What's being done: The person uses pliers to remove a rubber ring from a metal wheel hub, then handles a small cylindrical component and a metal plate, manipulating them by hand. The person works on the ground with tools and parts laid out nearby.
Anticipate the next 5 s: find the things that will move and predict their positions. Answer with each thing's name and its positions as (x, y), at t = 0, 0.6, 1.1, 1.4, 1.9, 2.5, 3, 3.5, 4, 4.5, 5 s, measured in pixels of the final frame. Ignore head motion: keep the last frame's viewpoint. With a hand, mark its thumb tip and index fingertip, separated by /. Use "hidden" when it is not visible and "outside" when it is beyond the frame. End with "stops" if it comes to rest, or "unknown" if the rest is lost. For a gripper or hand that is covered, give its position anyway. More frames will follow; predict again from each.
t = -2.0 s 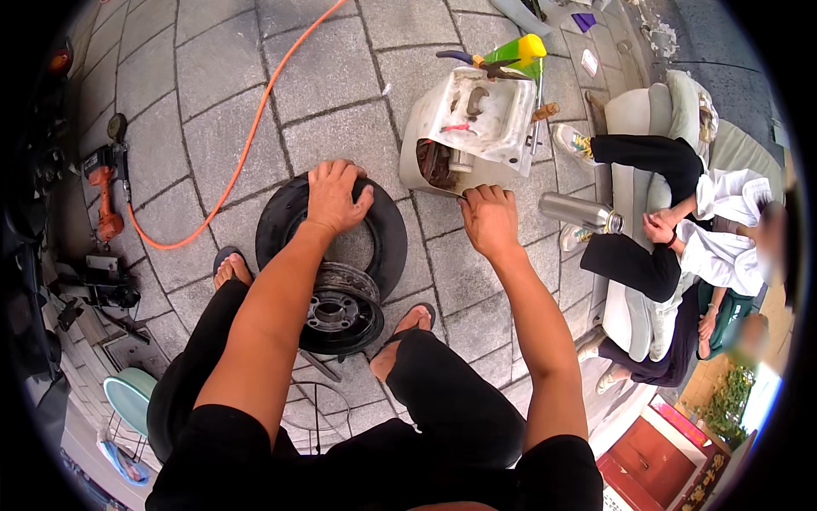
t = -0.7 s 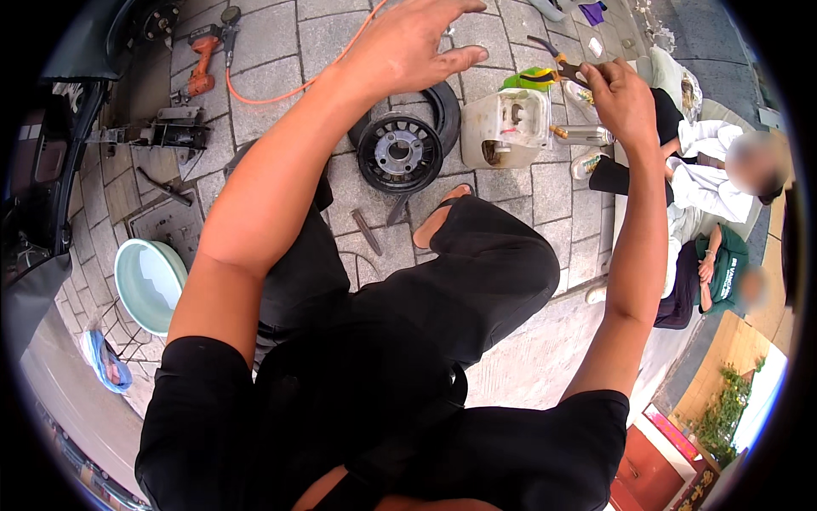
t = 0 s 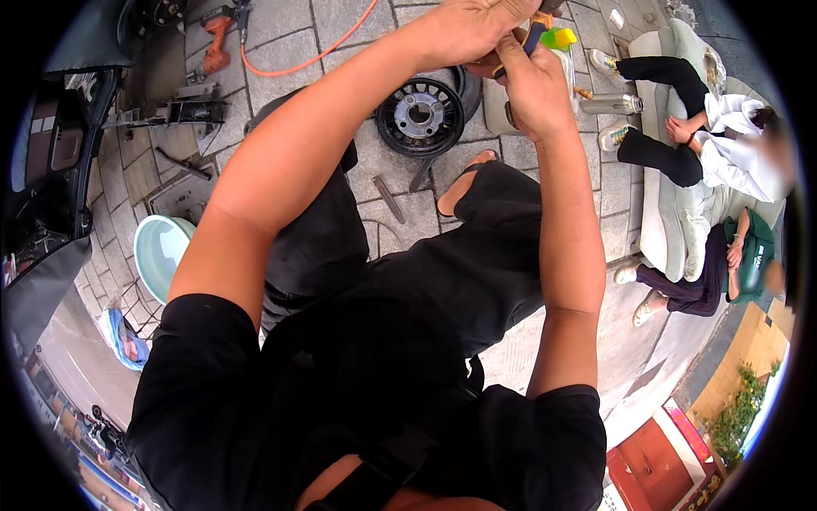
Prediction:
pliers with blue and yellow handles: (539, 26) (565, 69) (569, 73) (567, 46) (475, 100) (444, 82) (444, 80) (453, 83) (454, 82) (449, 85) (448, 87)
black metal wheel rim: (420, 116) (420, 115) (413, 121) (448, 91) (484, 48) (499, 54) (505, 61) (502, 66) (497, 68) (491, 70) (488, 71)
left hand: outside/(542, 17) (432, 99)/(441, 68) (427, 117)/(436, 101) (424, 68)/(416, 49) (412, 43)/(407, 15) (429, 51)/(426, 14) (436, 48)/(434, 14) (443, 52)/(439, 12) (438, 53)/(435, 11) stops
right hand: (498, 27)/(480, 22) (606, 58)/(584, 62) (618, 77)/(599, 83) (587, 82)/(570, 79) (477, 155)/(458, 139) (450, 120)/(427, 116) (459, 119)/(435, 116) (469, 124)/(447, 121) (469, 126)/(445, 121) (464, 129)/(439, 122) (461, 131)/(438, 124)

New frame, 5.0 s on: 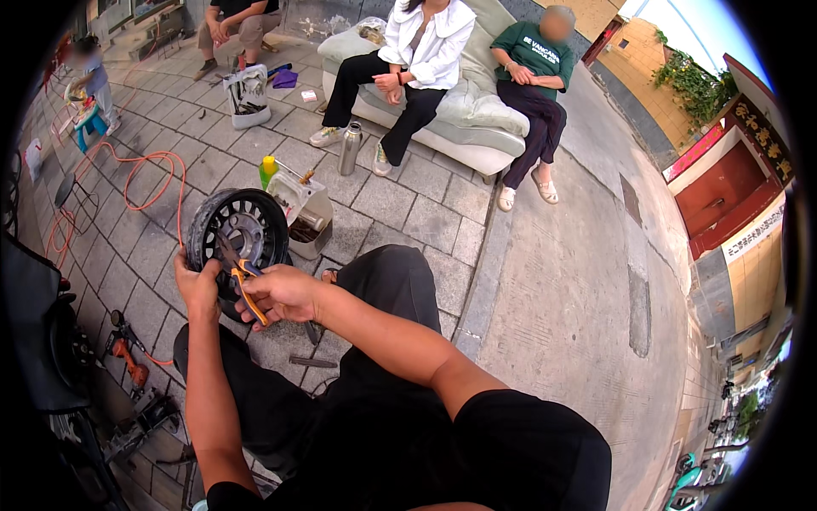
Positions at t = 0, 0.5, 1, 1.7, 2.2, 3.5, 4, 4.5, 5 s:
pliers with blue and yellow handles: (240, 270) (243, 272) (251, 269) (257, 273) (275, 242) (297, 224) (301, 233) (311, 235) (332, 251)
black metal wheel rim: (236, 241) (237, 242) (240, 245) (240, 252) (248, 258) (270, 272) (273, 276) (275, 279) (283, 289)
small black rubber valve stem: hidden hidden hidden hidden hidden (253, 242) (254, 247) (265, 248) (283, 256)
left hand: (214, 262)/(195, 245) (215, 264)/(194, 245) (215, 265)/(194, 248) (217, 268)/(196, 249) (220, 268)/(202, 251) (236, 276)/(227, 248) (242, 280)/(233, 252) (249, 282)/(240, 250) (261, 288)/(256, 252)
right hand: (243, 283)/(238, 292) (246, 287)/(243, 291) (253, 287)/(252, 292) (266, 301)/(254, 283) (309, 262)/(288, 238) (330, 225)/(319, 218) (333, 235)/(320, 225) (344, 242)/(333, 236) (364, 262)/(357, 261)

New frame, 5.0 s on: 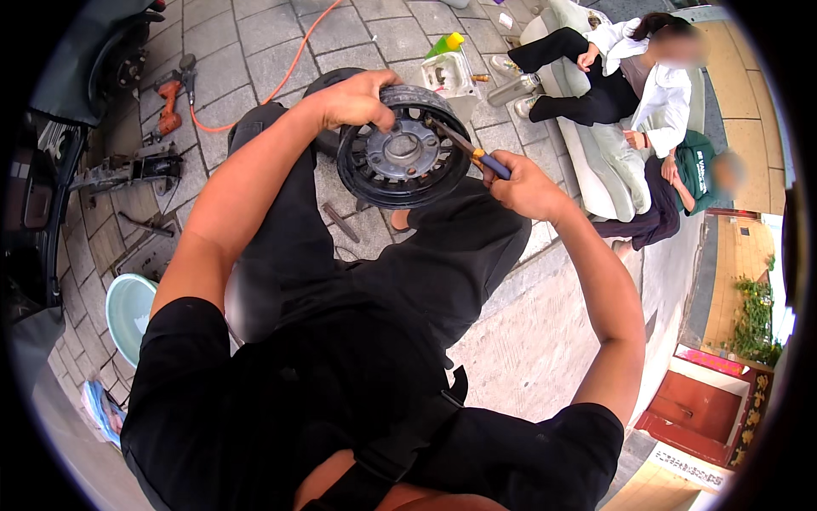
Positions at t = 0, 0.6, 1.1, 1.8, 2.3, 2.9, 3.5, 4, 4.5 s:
pliers with blue and yellow handles: (479, 155) (469, 175) (471, 148) (437, 104) (454, 103) (401, 130) (388, 127) (393, 127) (399, 114)
black metal wheel rim: (403, 146) (396, 156) (404, 144) (403, 121) (413, 79) (419, 72) (416, 64) (425, 58) (425, 50)
small black rubber valve stem: (430, 120) (427, 131) (423, 119) hidden hidden (370, 73) (371, 63) (377, 64) (382, 56)
left hand: (388, 127)/(406, 95) (386, 130)/(403, 101) (401, 127)/(403, 98) (414, 79)/(392, 91) (375, 27)/(379, 47) (361, 21)/(369, 45) (360, 19)/(367, 43) (355, 21)/(370, 41) (364, 17)/(377, 34)
right hand: (497, 188)/(490, 182) (481, 211)/(477, 198) (492, 178)/(486, 174) (473, 119)/(462, 103) (477, 140)/(474, 129) (410, 166)/(394, 158) (381, 164)/(378, 154) (386, 160)/(396, 150) (399, 145)/(411, 132)

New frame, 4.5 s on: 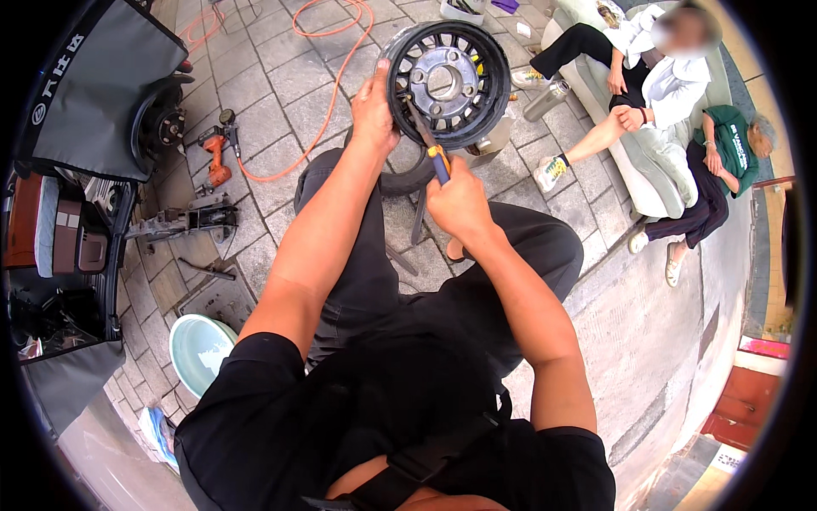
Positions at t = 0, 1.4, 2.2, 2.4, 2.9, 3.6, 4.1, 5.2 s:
pliers with blue and yellow handles: (434, 151) (441, 178) (444, 173) (460, 167) (469, 181) (472, 147) (486, 151) (477, 148)
black metal wheel rim: (446, 84) (459, 126) (459, 125) (466, 125) (452, 131) (430, 141) (440, 160) (448, 156)
small black rubber valve stem: (406, 97) hidden hidden hidden (439, 128) hidden hidden hidden
left hand: (381, 63)/(397, 76) (410, 83)/(424, 92) (418, 95)/(418, 92) (432, 154)/(414, 104) (419, 162)/(410, 124) (417, 147)/(403, 121) (415, 139)/(414, 121) (420, 122)/(419, 127)
right hand: (438, 181)/(449, 166) (456, 219)/(454, 221) (437, 213)/(433, 209) (454, 205)/(445, 194) (463, 216)/(462, 206) (485, 172)/(491, 156) (482, 163)/(492, 174) (485, 162)/(483, 176)

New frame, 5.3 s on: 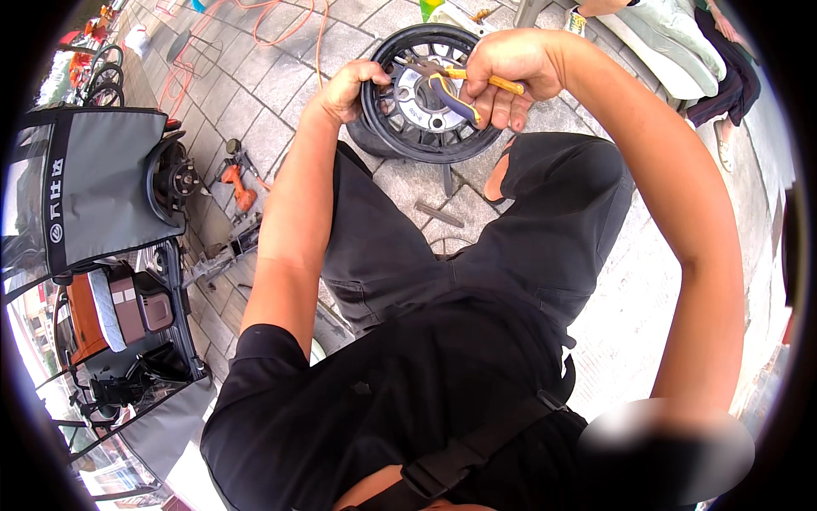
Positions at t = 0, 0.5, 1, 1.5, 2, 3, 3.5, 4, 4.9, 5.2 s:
pliers with blue and yellow handles: (449, 78) (474, 99) (470, 102) (513, 95) (485, 89) (484, 89) (481, 88) (480, 90) (510, 146) (515, 166)
black metal wheel rim: (431, 93) (441, 101) (443, 103) (425, 88) (412, 84) (418, 94) (416, 96) (418, 99) (413, 104) (422, 111)
small black rubber valve stem: hidden hidden hidden (428, 80) (429, 81) (431, 87) (428, 88) (428, 91) (435, 105) (446, 115)
left hand: (384, 74)/(387, 78) (380, 78)/(403, 77) (389, 86)/(403, 75) (410, 116)/(403, 75) (411, 114)/(394, 74) (419, 118)/(406, 80) (416, 118)/(406, 80) (413, 119)/(409, 84) (395, 128)/(394, 78) (408, 135)/(407, 88)
right hand: (471, 91)/(469, 108) (498, 123)/(475, 119) (491, 129)/(478, 125) (546, 126)/(530, 105) (517, 114)/(504, 87) (518, 104)/(508, 90) (515, 100)/(505, 88) (512, 106)/(505, 92) (508, 178)/(515, 171) (509, 199)/(508, 195)

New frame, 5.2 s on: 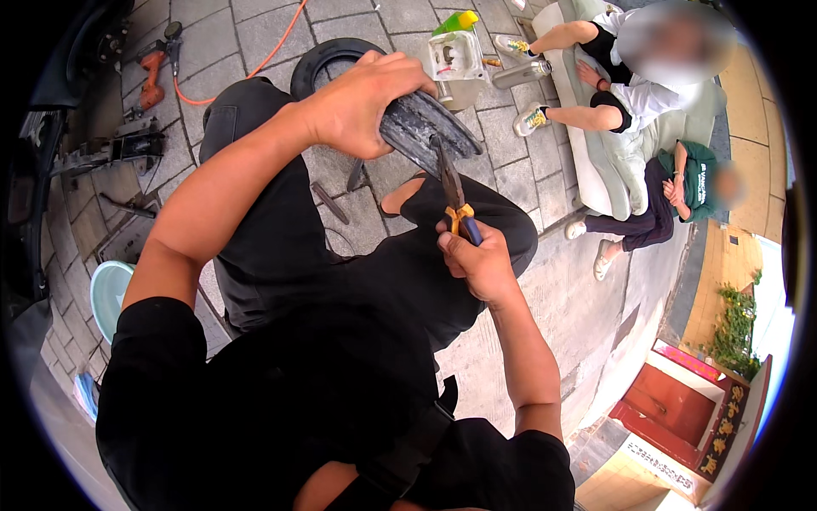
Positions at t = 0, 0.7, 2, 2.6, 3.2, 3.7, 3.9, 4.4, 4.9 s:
pliers with blue and yellow handles: (460, 213) (448, 214) (521, 250) (465, 201) (433, 192) (449, 191) (445, 196) (443, 202) (434, 199)
black metal wheel rim: (421, 128) (414, 131) (456, 155) (423, 155) (418, 160) (422, 159) (421, 160) (422, 159) (422, 150)
small black rubber valve stem: (435, 142) hidden (483, 176) (444, 152) (425, 160) stops
left hand: (389, 138)/(427, 100) (415, 93)/(455, 47) (459, 201)/(456, 167) (434, 159)/(423, 157) (421, 193)/(408, 155) (422, 188)/(416, 156) (420, 189)/(414, 160) (420, 190)/(414, 160) (421, 180)/(411, 154)
right hand: (442, 239)/(439, 234) (429, 244)/(422, 235) (505, 293)/(500, 281) (458, 227)/(454, 228) (422, 207)/(425, 215) (453, 203)/(455, 213) (447, 205)/(448, 212) (442, 208)/(443, 210) (419, 204)/(420, 210)

